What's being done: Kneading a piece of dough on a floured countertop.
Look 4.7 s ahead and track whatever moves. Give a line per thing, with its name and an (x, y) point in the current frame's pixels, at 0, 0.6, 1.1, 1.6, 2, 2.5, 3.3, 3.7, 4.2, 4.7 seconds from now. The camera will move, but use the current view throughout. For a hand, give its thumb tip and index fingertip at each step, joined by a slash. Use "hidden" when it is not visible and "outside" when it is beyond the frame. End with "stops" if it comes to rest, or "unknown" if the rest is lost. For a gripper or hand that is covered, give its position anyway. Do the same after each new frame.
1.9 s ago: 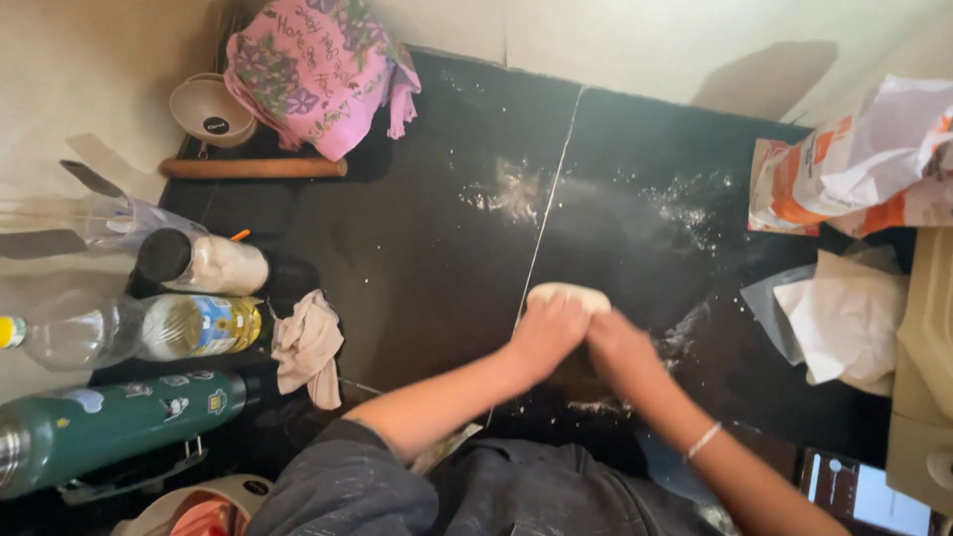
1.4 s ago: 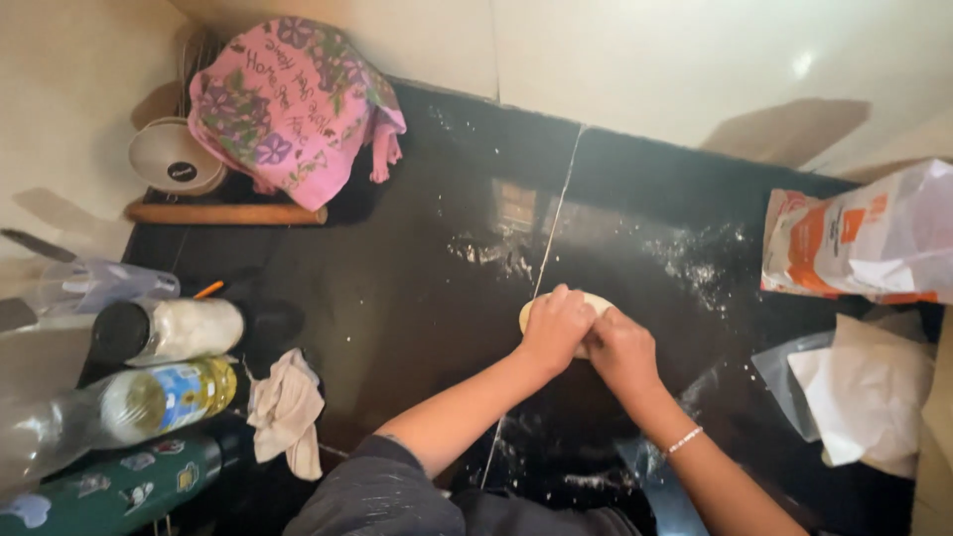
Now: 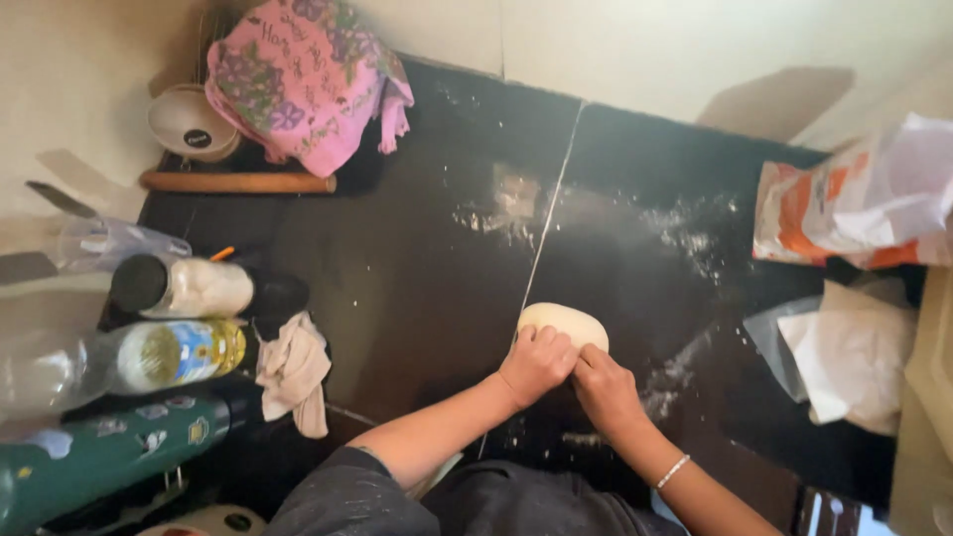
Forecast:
pale dough piece: (563, 331) (578, 243) (576, 286) (585, 300) (585, 290) (596, 274) (586, 265) (590, 283) (593, 269) (584, 275)
left hand: (572, 346)/(564, 353) (593, 207)/(590, 210) (598, 244)/(600, 244) (589, 366)/(587, 320) (595, 372)/(587, 325) (597, 374)/(601, 311) (594, 367)/(596, 299) (595, 379)/(589, 319) (607, 379)/(595, 320) (588, 376)/(586, 321)
right hand: (574, 368)/(580, 376) (599, 225)/(608, 228) (612, 277)/(622, 267) (594, 265)/(596, 267) (565, 262)/(579, 270) (595, 178)/(605, 208) (575, 183)/(586, 204) (560, 242)/(574, 255) (564, 224)/(574, 240) (550, 232)/(570, 258)

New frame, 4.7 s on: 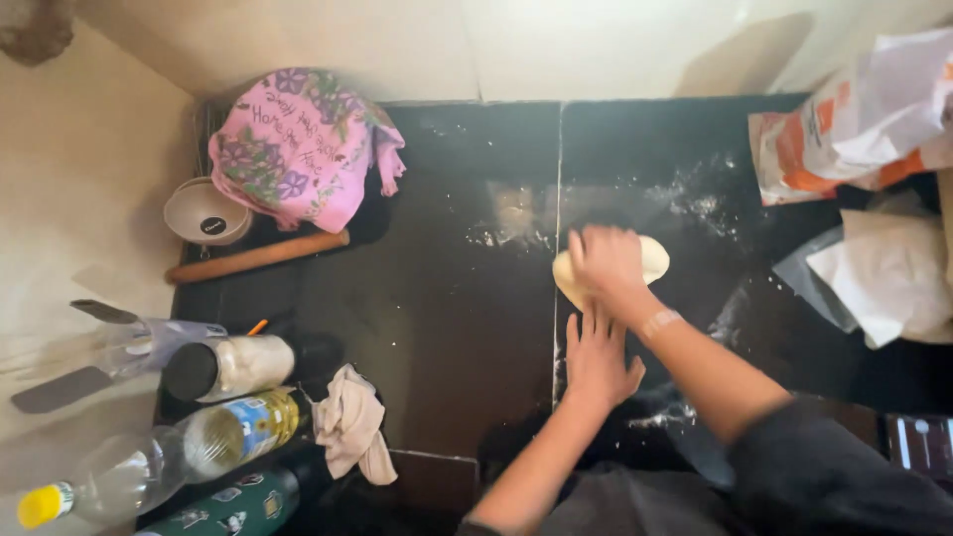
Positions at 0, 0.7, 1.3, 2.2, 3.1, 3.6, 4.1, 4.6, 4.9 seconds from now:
pale dough piece: (608, 268) (612, 243) (624, 297) (629, 296) (625, 274) (627, 282) (629, 282) (628, 287) (621, 268)
left hand: (635, 365)/(620, 312) (644, 355)/(631, 289) (644, 377)/(631, 322) (654, 371)/(632, 320) (655, 370)/(630, 315) (663, 385)/(634, 328) (661, 387)/(636, 324) stops
right hand: (565, 234)/(590, 255) (578, 164)/(593, 185) (596, 297)/(617, 311) (595, 280)/(617, 300) (592, 243)/(613, 261) (590, 250)/(606, 266) (585, 247)/(608, 267) (590, 252)/(607, 268) (582, 206)/(598, 222)

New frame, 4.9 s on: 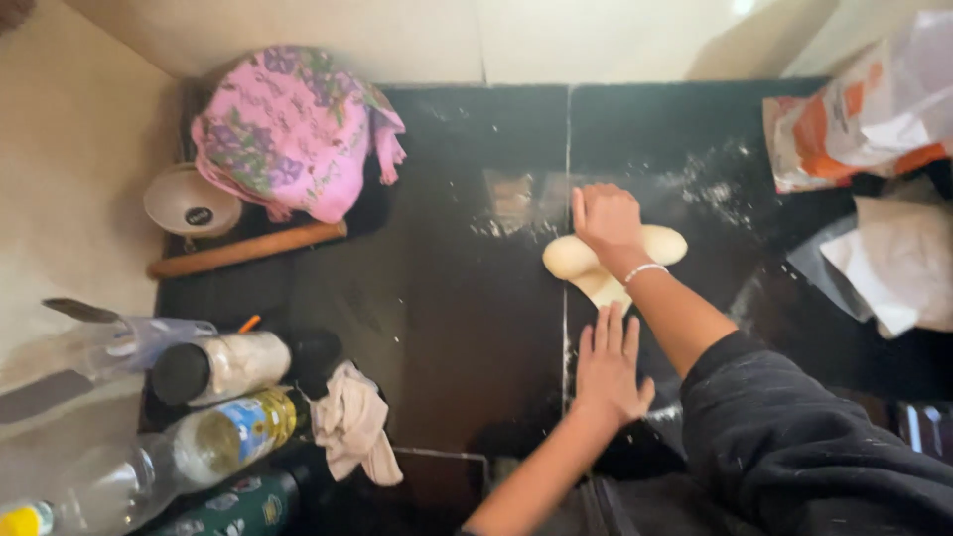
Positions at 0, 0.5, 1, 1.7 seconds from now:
pale dough piece: (612, 258) (627, 292) (617, 262) (628, 326)
left hand: (648, 384)/(631, 320) (644, 372)/(626, 327) (599, 400)/(588, 361) (572, 388)/(567, 378)
right hand: (572, 191)/(589, 209) (598, 282)/(617, 294) (585, 202)/(593, 207) (587, 318)/(599, 317)

